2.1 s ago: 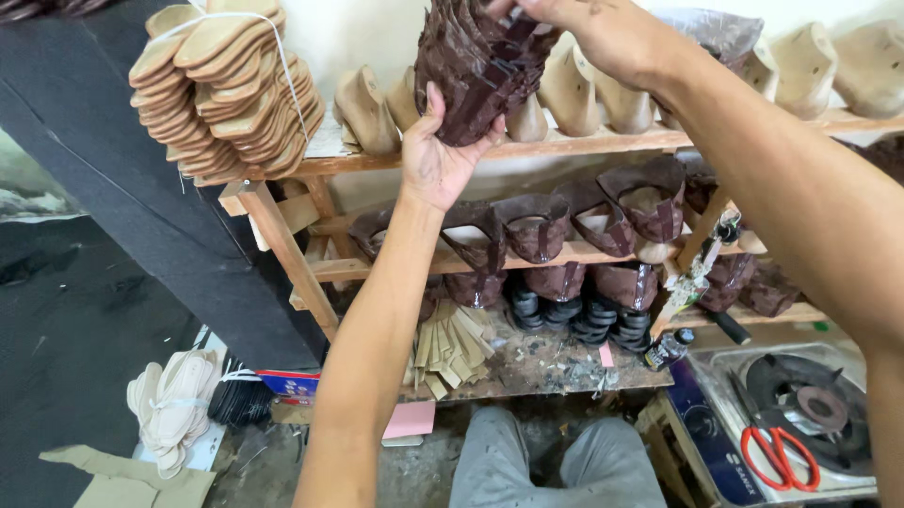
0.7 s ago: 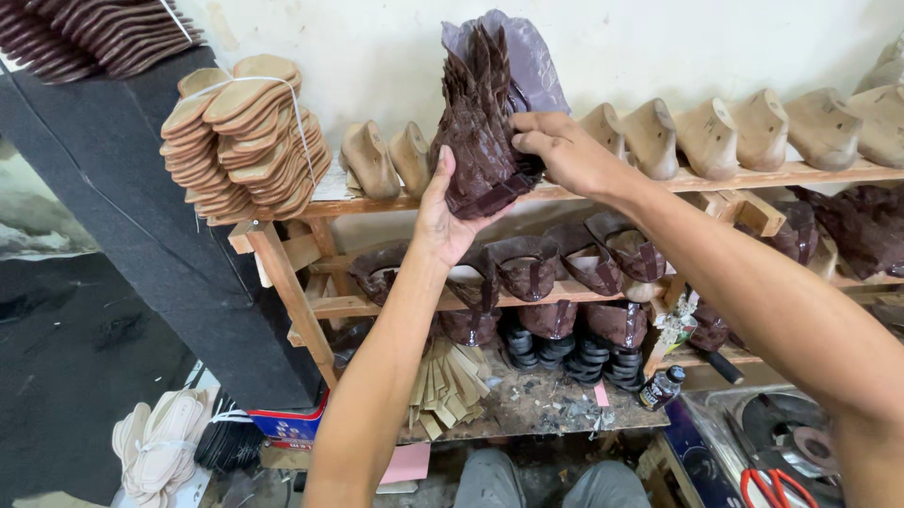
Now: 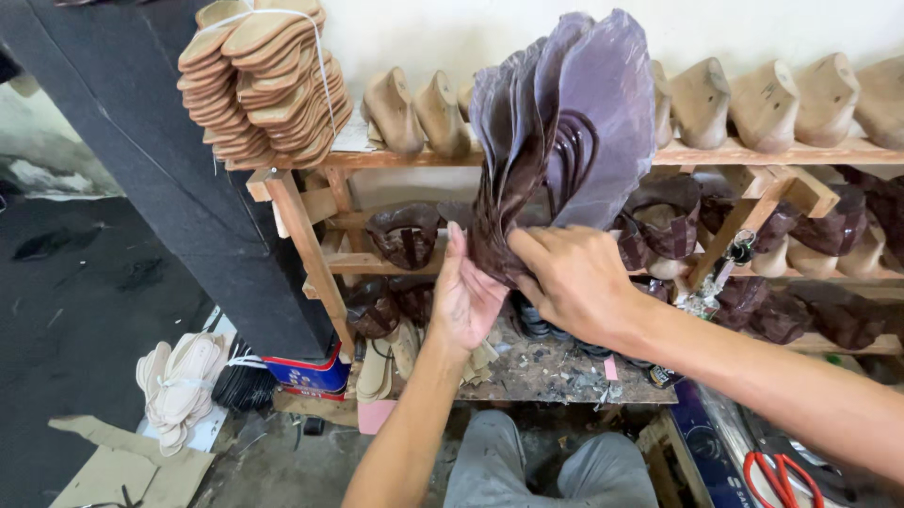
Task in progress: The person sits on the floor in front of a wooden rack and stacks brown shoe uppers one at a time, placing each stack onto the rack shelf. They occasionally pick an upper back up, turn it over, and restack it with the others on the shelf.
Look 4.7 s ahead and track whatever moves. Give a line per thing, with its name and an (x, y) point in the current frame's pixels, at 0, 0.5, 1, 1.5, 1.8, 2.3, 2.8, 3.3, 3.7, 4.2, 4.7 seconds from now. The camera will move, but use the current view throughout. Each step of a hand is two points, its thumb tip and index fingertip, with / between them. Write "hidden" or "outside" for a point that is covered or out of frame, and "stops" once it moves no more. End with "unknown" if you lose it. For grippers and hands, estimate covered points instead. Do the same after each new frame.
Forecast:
thick stack of brown shoe uppers: (554, 148) (524, 274) (517, 303) (487, 427) (485, 504) (446, 480) (343, 301) (371, 223) (366, 229) (383, 215) (377, 228)
brown shoe upper: (404, 234) (404, 234) (404, 234) (404, 234) (404, 234) (387, 225) (444, 208) (453, 195) (436, 203) (384, 189) hidden
stack of brown shoe uppers: (485, 240) (485, 240) (485, 240) (485, 240) (485, 240) (485, 240) (485, 240) (485, 240) (493, 233) (503, 225) (501, 246)
brown shoe upper: (549, 236) (549, 236) (549, 236) (549, 236) (549, 236) (549, 236) (549, 236) (549, 236) (549, 236) (566, 226) (525, 205)
left hand: (451, 226)/(491, 212) (516, 347)/(494, 308) (500, 379)/(460, 335) (435, 451)/(421, 411) outside/(434, 480) (381, 493)/(382, 466) (293, 327)/(300, 301) (343, 169)/(320, 176) (428, 199)/(433, 205) (345, 162)/(353, 155) (501, 244)/(510, 226)
right hand: (527, 283)/(527, 255) (568, 411)/(554, 389) (559, 442)/(524, 405) (504, 371)/(499, 326) (474, 308)/(475, 269) (398, 252)/(393, 205) (446, 217)/(452, 202) (455, 184)/(457, 174) (441, 228)/(456, 184) (534, 267)/(547, 253) (538, 209)/(542, 202)

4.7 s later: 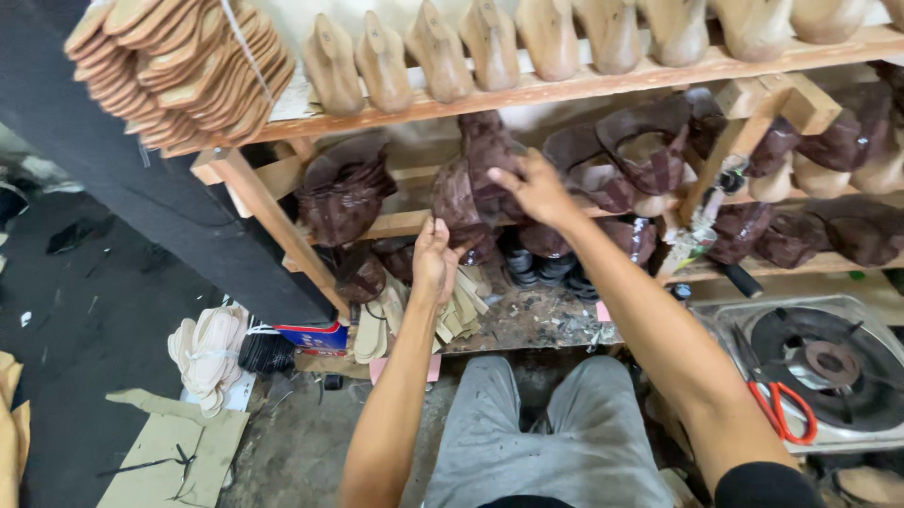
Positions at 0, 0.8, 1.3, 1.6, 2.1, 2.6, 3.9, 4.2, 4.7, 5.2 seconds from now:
stack of brown shoe uppers: (460, 205) (458, 196) (477, 187) (471, 185) (453, 187) (474, 188) (507, 190) (522, 177) (488, 173) (494, 199)
brown shoe upper: (490, 155) (522, 177) hidden hidden hidden hidden hidden hidden hidden hidden
brown shoe upper: (590, 167) (590, 167) (590, 167) (590, 167) (563, 180) (577, 203) (555, 150) hidden hidden hidden
brown shoe upper: (646, 144) (646, 144) (646, 144) (646, 144) (646, 144) (646, 144) (646, 144) (632, 148) (610, 155) (533, 176)
left hand: (442, 207)/(452, 186) (438, 216)/(448, 194) (467, 217)/(475, 198) (446, 206)/(458, 193) (417, 210)/(427, 190) (454, 209)/(461, 188) (476, 194)/(494, 179) (475, 171)/(504, 168) (451, 195)/(473, 183) (469, 214)/(490, 209)
right hand: (477, 165)/(489, 154) (559, 184)/(564, 170) (505, 162)/(498, 154) (545, 197)/(562, 174) (579, 201)/(602, 199) (588, 215)/(612, 202) (554, 153)/(571, 154) (556, 169)/(555, 156) (609, 165)/(618, 143) (503, 171)/(494, 160)

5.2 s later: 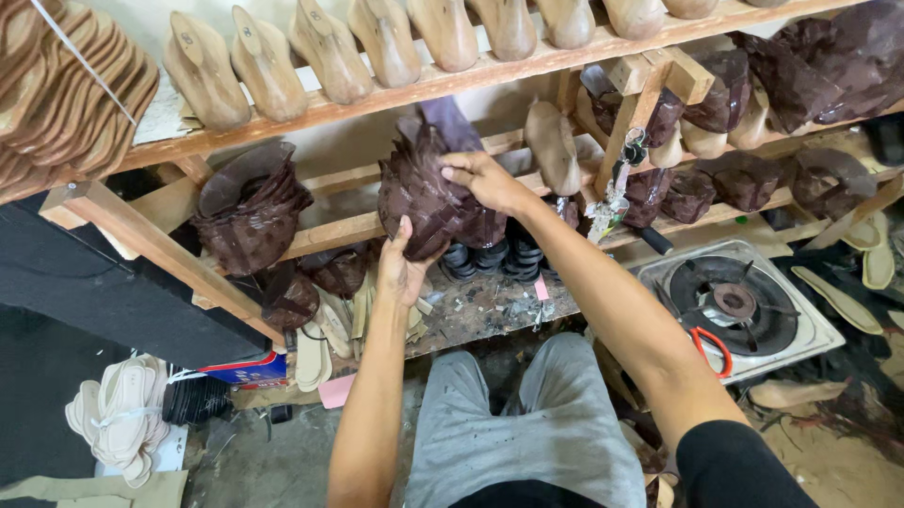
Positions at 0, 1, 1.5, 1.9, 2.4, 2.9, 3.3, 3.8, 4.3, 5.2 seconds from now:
stack of brown shoe uppers: (424, 190) (410, 192) (420, 183) (440, 153) (454, 172) stops
small stack of brown shoe uppers: hidden hidden hidden hidden (665, 89) (665, 89) (665, 89) (737, 185) (627, 260) (539, 288)
brown shoe upper: (718, 87) (718, 87) (718, 87) (718, 87) (718, 87) (721, 93) (782, 106) (813, 231) (881, 246) (587, 274)
left hand: (404, 209)/(424, 201) (396, 220)/(408, 204) (399, 212)/(414, 191) (409, 174)/(437, 154) (455, 230)/(473, 223) (551, 252)/(559, 240) (719, 186)/(703, 166) (686, 216)/(702, 209) (603, 277)/(627, 273) (507, 295)/(513, 261)
right hand: (431, 160)/(420, 150) (442, 128)/(446, 120) (400, 204)/(400, 182) (454, 169)/(459, 140) (684, 126)/(724, 56) (698, 102)/(704, 78) (775, 117)/(788, 100) (862, 236)/(874, 213) outside (580, 295)/(575, 268)

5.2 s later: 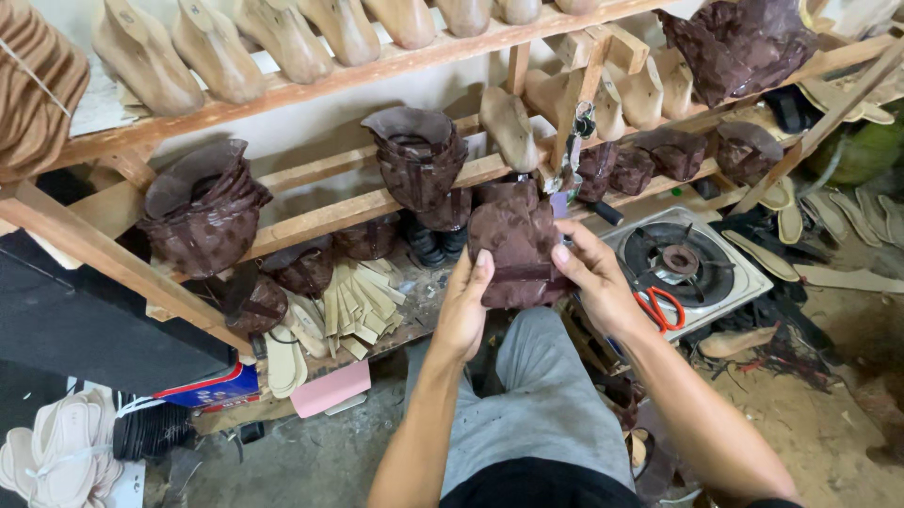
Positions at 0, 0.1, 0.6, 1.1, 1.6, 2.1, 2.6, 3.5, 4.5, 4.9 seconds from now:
small stack of brown shoe uppers: (514, 251) (512, 248) (503, 233) (580, 284) (549, 337) (565, 329) (578, 316) (500, 336) (475, 381) (473, 384)
brown shoe upper: (554, 240) (551, 233) (671, 172) (615, 241) hidden hidden hidden hidden hidden hidden
loose bunch of brown shoe uppers: (737, 47) (737, 47) (737, 47) (737, 47) (737, 47) (735, 42) (727, 67) (564, 348) (508, 336) (510, 352)
left hand: (486, 260)/(487, 230) (470, 263)/(479, 238) (473, 259)/(481, 219) (559, 306)/(565, 291) (540, 340)/(555, 327) (552, 348)/(570, 336) (548, 346)/(563, 330) (483, 367)/(490, 340) (466, 400)/(478, 383) (461, 418)/(460, 384)
right hand: (555, 250)/(547, 227) (563, 252)/(552, 224) (670, 190)/(696, 156) (613, 258)/(591, 253) (749, 85)/(775, 31) (727, 48)/(747, 28) (743, 73)/(757, 63) (591, 373)/(569, 318) (528, 351)/(531, 314) (535, 357)/(541, 319)

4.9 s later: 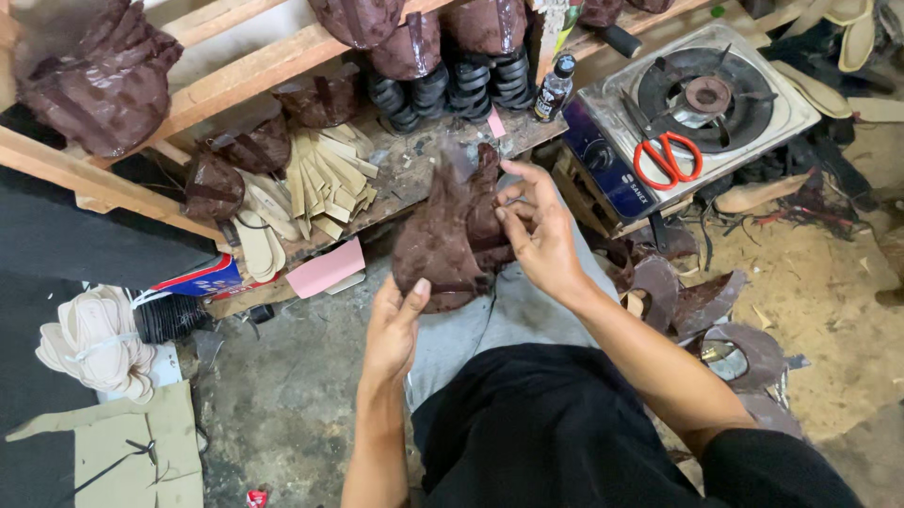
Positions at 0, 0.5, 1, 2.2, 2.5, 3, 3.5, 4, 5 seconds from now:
small stack of brown shoe uppers: (441, 247) (456, 252) (445, 268) (434, 253) (446, 249) (440, 205) (412, 170) (403, 148) (415, 98)
brown shoe upper: hidden hidden (582, 252) (609, 256) (666, 271) (675, 232) (692, 101) (640, 76) (542, 30)
left hand: (424, 282)/(424, 247) (430, 294)/(429, 261) (411, 303)/(420, 290) (357, 305)/(390, 293) (368, 300)/(406, 291) (361, 293)/(395, 268) (325, 232)/(353, 201) (334, 225)/(374, 184) (427, 235)/(433, 222)
right hand: (508, 211)/(512, 164) (500, 260)/(495, 224) (602, 273)/(590, 245) (647, 277)/(635, 267) (715, 318)/(688, 287) (783, 273)/(750, 200) (768, 70)/(747, 41) unknown

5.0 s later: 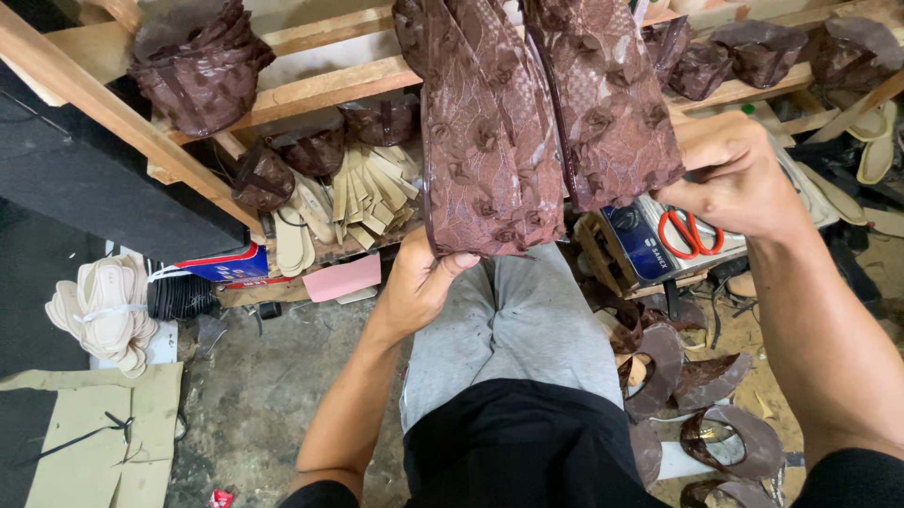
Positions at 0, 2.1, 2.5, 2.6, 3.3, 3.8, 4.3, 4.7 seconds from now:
stack of brown shoe uppers: (443, 50) (443, 50) (443, 50) (443, 50) (443, 50) (443, 50) (455, 12) (510, 309)
small stack of brown shoe uppers: (487, 134) hidden (505, 130) (516, 221) (473, 299) (592, 237) (606, 284) (731, 228)
brown shoe upper: (605, 99) hidden (706, 75) (669, 138) hidden hidden hidden hidden

